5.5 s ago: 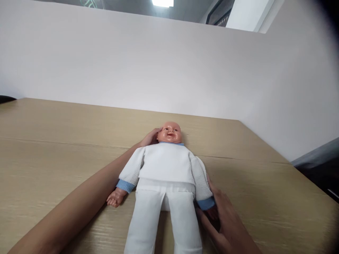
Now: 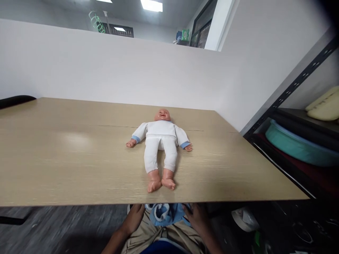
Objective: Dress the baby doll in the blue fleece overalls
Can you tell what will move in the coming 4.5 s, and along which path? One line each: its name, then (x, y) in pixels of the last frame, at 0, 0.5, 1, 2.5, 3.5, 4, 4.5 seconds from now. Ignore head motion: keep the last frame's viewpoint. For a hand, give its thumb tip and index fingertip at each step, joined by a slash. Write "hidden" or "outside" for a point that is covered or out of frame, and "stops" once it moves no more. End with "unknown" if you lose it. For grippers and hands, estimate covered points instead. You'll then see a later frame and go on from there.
blue fleece overalls: (166, 214) (159, 240) (169, 204) (161, 135) (166, 135) (166, 136) (167, 161)
right hand: (183, 204)/(186, 206) outside/(189, 251) (213, 202)/(208, 194) (173, 144)/(166, 137) (177, 146)/(164, 143) (179, 143)/(159, 137) (173, 163)/(170, 160)

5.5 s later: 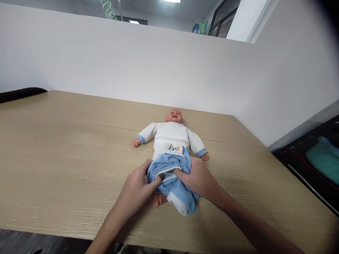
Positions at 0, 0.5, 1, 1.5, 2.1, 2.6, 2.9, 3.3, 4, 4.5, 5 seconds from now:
blue fleece overalls: (172, 176) (164, 204) (166, 194) (168, 178) (171, 178) (177, 180) (178, 179) (181, 183) (186, 180) (184, 174) (189, 187)
left hand: (162, 174)/(160, 171) (154, 201)/(155, 192) (152, 190)/(153, 178) (150, 168)/(151, 164) (161, 165)/(164, 151) (181, 167)/(178, 160) (186, 181)/(187, 173) (179, 193)/(184, 189) (171, 196)/(180, 184) (177, 188)/(184, 181) (186, 185)/(189, 175)
right hand: (176, 170)/(181, 173) (166, 200)/(165, 195) (171, 198)/(162, 185) (173, 180)/(171, 162) (184, 174)/(178, 162) (188, 189)/(178, 177) (191, 172)/(185, 170) (194, 191)/(189, 186) (204, 178)/(192, 177) (196, 183)/(190, 165) (197, 196)/(192, 183)

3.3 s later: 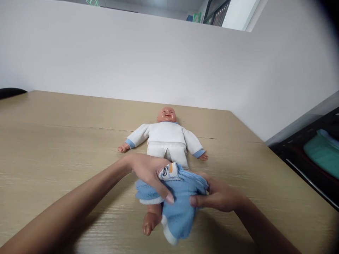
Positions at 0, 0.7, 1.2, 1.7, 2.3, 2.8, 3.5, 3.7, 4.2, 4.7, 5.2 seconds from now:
blue fleece overalls: (175, 194) (180, 190) (178, 183) (186, 195) (181, 210) (181, 201) (177, 191) (175, 190) (167, 181) (167, 177) (166, 173)
left hand: (172, 210)/(179, 201) (162, 216)/(174, 196) (169, 205)/(179, 192) (182, 195)/(185, 182) (173, 206)/(180, 182) (177, 204)/(183, 179) (172, 201)/(176, 191) (175, 205)/(172, 190) (158, 176)/(158, 169) (149, 160)/(147, 163) (150, 146)/(147, 144)
right hand: (190, 204)/(185, 195) (201, 188)/(188, 184) (193, 193)/(185, 170) (194, 206)/(189, 190) (195, 229)/(194, 213) unknown

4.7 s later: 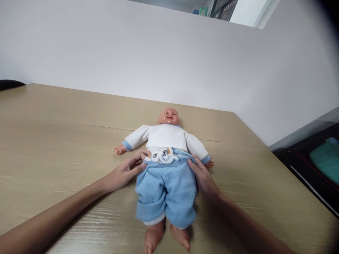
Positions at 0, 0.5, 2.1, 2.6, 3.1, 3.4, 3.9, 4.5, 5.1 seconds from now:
blue fleece overalls: (166, 182) (166, 179) (166, 171) (166, 172) (162, 179) (162, 173) stops
left hand: (148, 164)/(146, 166) (150, 150)/(147, 146) (145, 158)/(151, 155) (147, 150)/(150, 145) (147, 144)/(145, 147) (151, 136)/(153, 139) (147, 141)/(150, 145) (146, 140)/(147, 145) (144, 136)/(144, 137)
right hand: (188, 160)/(184, 161) (183, 157)/(184, 159) (191, 160)/(186, 151) (190, 149)/(188, 153) (190, 154)/(190, 158) (184, 143)/(185, 146) (187, 149)/(183, 149) (189, 149)/(188, 151) (176, 129)/(178, 132)

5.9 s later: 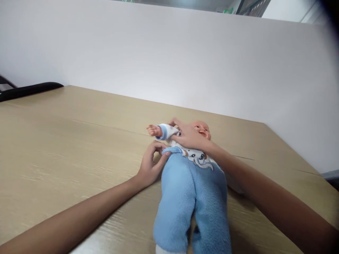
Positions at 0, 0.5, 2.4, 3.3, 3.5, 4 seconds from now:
blue fleece overalls: (193, 195) (193, 200) (191, 198) (187, 199) (191, 202) (193, 205)
left hand: (168, 152)/(167, 151) (162, 145)/(160, 146) unknown
right hand: (171, 136)/(167, 129) (172, 139)/(169, 135) (196, 146)/(201, 148) (249, 177)/(258, 160) (241, 162)/(246, 149) (222, 173)/(219, 162)

